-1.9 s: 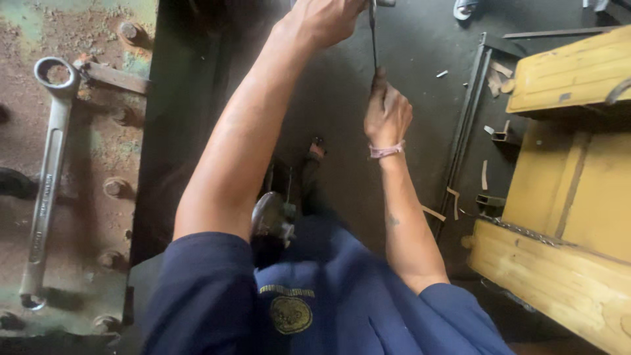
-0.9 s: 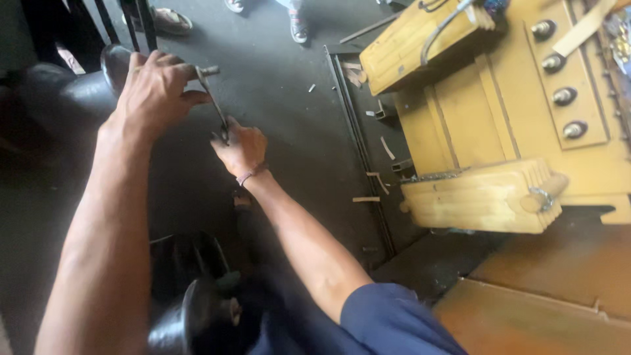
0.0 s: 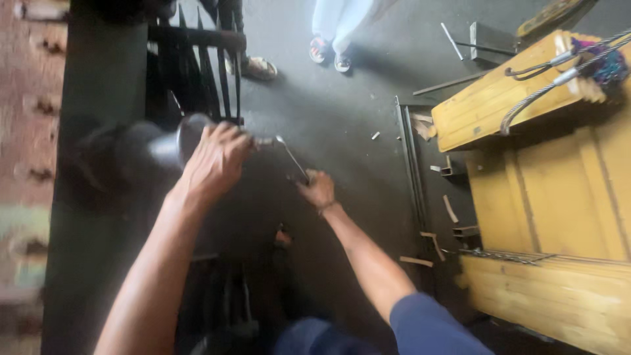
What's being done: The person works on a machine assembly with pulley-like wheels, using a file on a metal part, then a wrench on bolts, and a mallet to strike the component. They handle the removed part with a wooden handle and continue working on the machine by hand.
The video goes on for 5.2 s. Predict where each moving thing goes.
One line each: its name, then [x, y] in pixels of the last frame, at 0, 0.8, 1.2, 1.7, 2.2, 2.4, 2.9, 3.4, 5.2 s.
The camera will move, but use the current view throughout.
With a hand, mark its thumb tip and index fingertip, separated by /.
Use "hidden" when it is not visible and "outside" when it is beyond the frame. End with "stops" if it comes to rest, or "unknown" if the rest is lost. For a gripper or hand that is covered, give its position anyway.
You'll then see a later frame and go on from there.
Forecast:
double open-ended steel wrench: [294, 161] [292, 155] [291, 152] [278, 161] [261, 174] [268, 170] [293, 107] [299, 176] [289, 98]
right hand: [289, 173]/[304, 174] [297, 172]/[303, 173] [282, 172]/[294, 170] [266, 193]/[287, 188] [263, 193]/[267, 187] [259, 173]/[268, 169] [279, 94]/[301, 104] [310, 197]/[313, 209] [290, 81]/[308, 81]

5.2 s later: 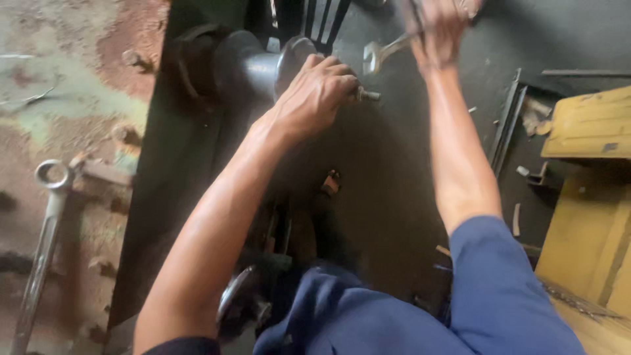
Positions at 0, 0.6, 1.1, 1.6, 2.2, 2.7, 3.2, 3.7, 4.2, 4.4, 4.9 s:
double open-ended steel wrench: [402, 43] [371, 112] [386, 104] [387, 82] [376, 107] [384, 122] [391, 135] [366, 117] [361, 121] [359, 100] [333, 135]
left hand: [343, 96]/[352, 95] [359, 72]/[365, 72] [372, 75]/[374, 74] [371, 74]/[388, 74] [374, 76]/[374, 78] [355, 100]/[362, 95] [359, 87]/[360, 81] [352, 78]/[358, 79] [350, 91]/[349, 88] [343, 98]/[345, 92] [335, 103]/[351, 86]
right hand: [412, 22]/[433, 27] [383, 135]/[376, 162] [379, 121]/[371, 131] [377, 123]/[397, 99] [347, 130]/[383, 112] unknown

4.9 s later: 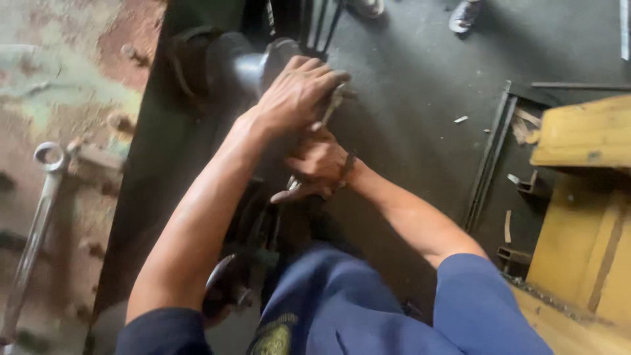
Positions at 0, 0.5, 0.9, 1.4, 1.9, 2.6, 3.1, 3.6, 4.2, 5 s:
double open-ended steel wrench: [318, 133] [390, 199] [399, 268] [389, 239] [387, 195] [397, 242] [389, 252] [394, 236] [391, 235] [383, 226]
left hand: [320, 103]/[335, 87] [333, 80]/[325, 71] [343, 91]/[328, 71] [327, 88]/[331, 80] [337, 94]/[331, 78] [334, 100]/[335, 91] [322, 89]/[312, 75] [331, 84]/[339, 83] [329, 84]/[333, 76] [346, 84]/[342, 77]
right hand: [287, 187]/[294, 161] [353, 177]/[365, 189] [371, 226]/[374, 243] [383, 219]/[383, 240] [390, 174]/[386, 200] [390, 222]/[387, 243] [375, 217]/[371, 232] [381, 217]/[378, 233] [379, 218]/[378, 233] [374, 212]/[376, 225]

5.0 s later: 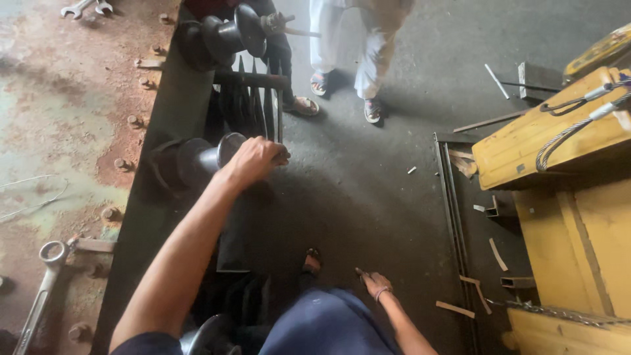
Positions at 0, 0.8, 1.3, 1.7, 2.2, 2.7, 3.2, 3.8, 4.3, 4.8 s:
double open-ended steel wrench: [365, 277] [366, 280] [369, 291] [363, 280] [367, 279] [363, 276] [366, 255] [327, 174] [300, 179] [290, 158]
left hand: [286, 161]/[282, 157] [284, 163]/[279, 157] [282, 164]/[274, 156] [283, 163]/[279, 159] [286, 162]/[282, 157] [281, 165]/[280, 160] [282, 161]/[278, 157] [281, 170]/[277, 160] [272, 179]/[273, 168] [272, 178]/[272, 170]
right hand: [351, 265]/[359, 279] [353, 267]/[357, 277] [355, 275]/[360, 291] [349, 267]/[357, 282] [354, 263]/[359, 276] [348, 263]/[359, 278] [362, 231]/[364, 248] [358, 167]/[352, 183] [324, 169]/[323, 180] [299, 125]/[299, 138]

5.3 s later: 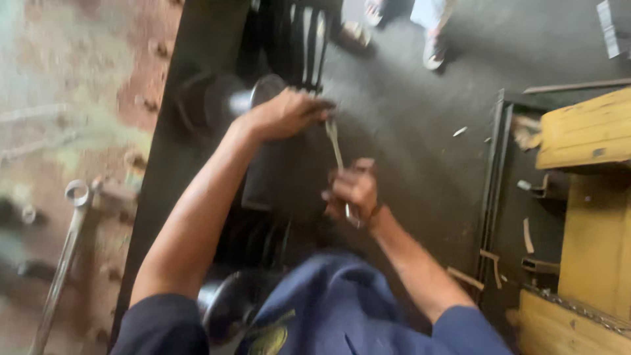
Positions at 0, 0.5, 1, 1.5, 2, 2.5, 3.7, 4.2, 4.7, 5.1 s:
double open-ended steel wrench: [341, 168] [378, 186] [347, 129] [288, 92] [342, 129] [387, 164] [340, 140] [342, 142] [312, 112] [402, 190]
left hand: [323, 116]/[330, 108] [323, 121]/[318, 117] [320, 127]/[321, 114] [310, 122]/[318, 110] [330, 112]/[328, 107] [321, 117]/[320, 107] [318, 127]/[318, 115] [324, 125]/[323, 116] [316, 121]/[326, 106] [328, 113]/[327, 107]
right hand: [321, 198]/[337, 200] [426, 158]/[401, 155] [378, 108]/[373, 127] [296, 105]/[297, 106] [350, 137]/[342, 133] [405, 135]/[385, 149] [354, 139]/[351, 146] [352, 140]/[343, 145] [311, 110]/[308, 107] [392, 171]/[394, 180]

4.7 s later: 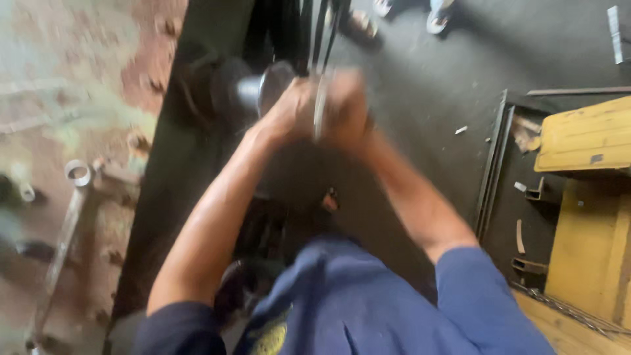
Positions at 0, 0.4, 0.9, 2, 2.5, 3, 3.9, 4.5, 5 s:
double open-ended steel wrench: [320, 104] [404, 187] [395, 247] [392, 240] [396, 238] [397, 231] [385, 176] [367, 120] [349, 115]
left hand: [325, 113]/[336, 99] [337, 105]/[336, 100] [328, 103]/[328, 99] [338, 107]/[338, 91] [333, 101]/[332, 96] [340, 102]/[333, 94] [333, 104]/[333, 94] [342, 109]/[340, 100] [329, 107]/[329, 102]
right hand: [319, 102]/[317, 98] [396, 168]/[396, 176] [387, 224]/[382, 244] [385, 217]/[385, 229] [392, 214]/[383, 233] [388, 210]/[385, 224] [421, 154]/[400, 164] [401, 106]/[398, 123] [364, 99]/[364, 108]

